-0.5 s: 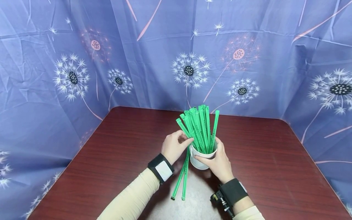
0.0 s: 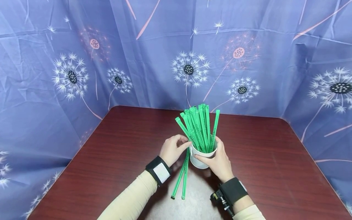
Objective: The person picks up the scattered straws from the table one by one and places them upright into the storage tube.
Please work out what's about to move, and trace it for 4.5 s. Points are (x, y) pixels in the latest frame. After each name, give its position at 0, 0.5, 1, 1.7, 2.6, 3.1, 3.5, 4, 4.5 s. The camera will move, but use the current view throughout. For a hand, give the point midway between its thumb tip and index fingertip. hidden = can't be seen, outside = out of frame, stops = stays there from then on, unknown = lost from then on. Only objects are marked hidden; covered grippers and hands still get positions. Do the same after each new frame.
green wrapped straw: (186, 170) (186, 170) (184, 169) (179, 161) (174, 128) (170, 121) (181, 127) (186, 134) (187, 136)
left hand: (191, 142) (190, 152) (187, 163) (182, 151) (176, 126) (176, 123) (185, 131) (192, 142) (191, 140)

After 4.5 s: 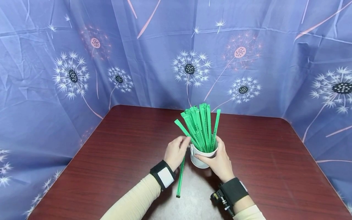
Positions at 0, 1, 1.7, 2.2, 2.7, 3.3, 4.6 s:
green wrapped straw: (182, 168) (181, 168) (177, 162) (177, 142) (172, 126) (176, 122) (190, 136)
left hand: (192, 140) (185, 160) (180, 151) (179, 136) (174, 123) (178, 119) (197, 142)

